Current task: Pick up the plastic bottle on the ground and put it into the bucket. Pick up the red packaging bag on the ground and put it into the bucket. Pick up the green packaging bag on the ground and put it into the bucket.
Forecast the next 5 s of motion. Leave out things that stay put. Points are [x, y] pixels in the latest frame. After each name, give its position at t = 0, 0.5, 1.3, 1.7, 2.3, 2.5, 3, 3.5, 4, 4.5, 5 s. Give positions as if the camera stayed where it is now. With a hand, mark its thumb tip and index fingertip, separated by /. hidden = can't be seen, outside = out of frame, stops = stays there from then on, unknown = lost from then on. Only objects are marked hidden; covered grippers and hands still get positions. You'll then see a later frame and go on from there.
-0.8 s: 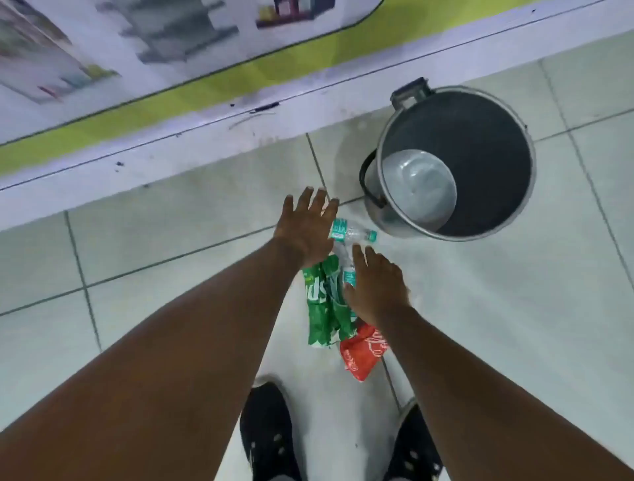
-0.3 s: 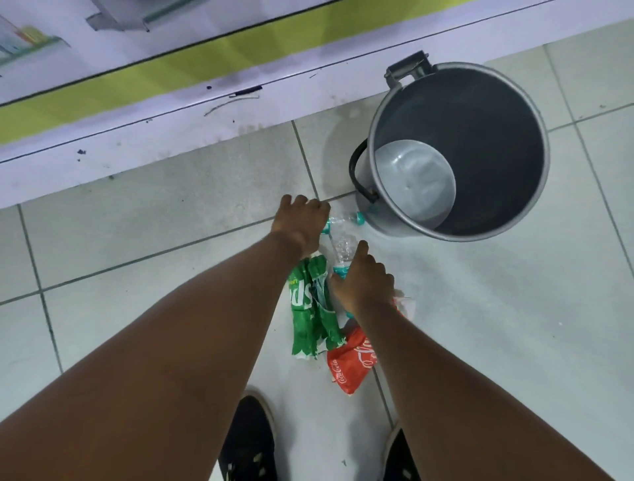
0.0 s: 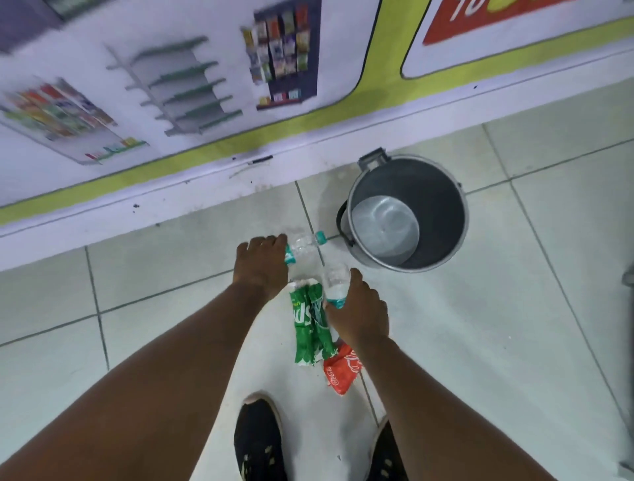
clear plastic bottle with teal label: [293, 251] [329, 200] [402, 195] [419, 197] [387, 248] [387, 248] [387, 248] [387, 248] [387, 248] hidden hidden
clear plastic bottle with teal label: [337, 292] [417, 193] [398, 221] [390, 232] stops
red Coca-Cola packaging bag: [345, 365] [345, 365] [345, 365] [345, 365] [345, 365] [345, 365] [357, 360] [411, 311] [434, 180] [401, 231] [401, 231]
left hand: [283, 266]/[282, 237] [323, 223]/[307, 169] [423, 231]/[410, 170] [466, 225]/[444, 135] [356, 307]/[339, 237] [329, 327]/[321, 270] [314, 334]/[308, 291] [328, 324]/[309, 258] [337, 277]/[316, 203] [328, 325]/[300, 266] [326, 324]/[291, 290]
right hand: [327, 302]/[353, 271] [415, 221]/[470, 154] [524, 216]/[584, 136] [535, 222]/[591, 142] [415, 336]/[418, 272] [383, 367]/[365, 316] [372, 366]/[366, 355] [412, 344]/[420, 330] [437, 239]/[492, 184] [416, 306]/[431, 255] [398, 347]/[399, 310]

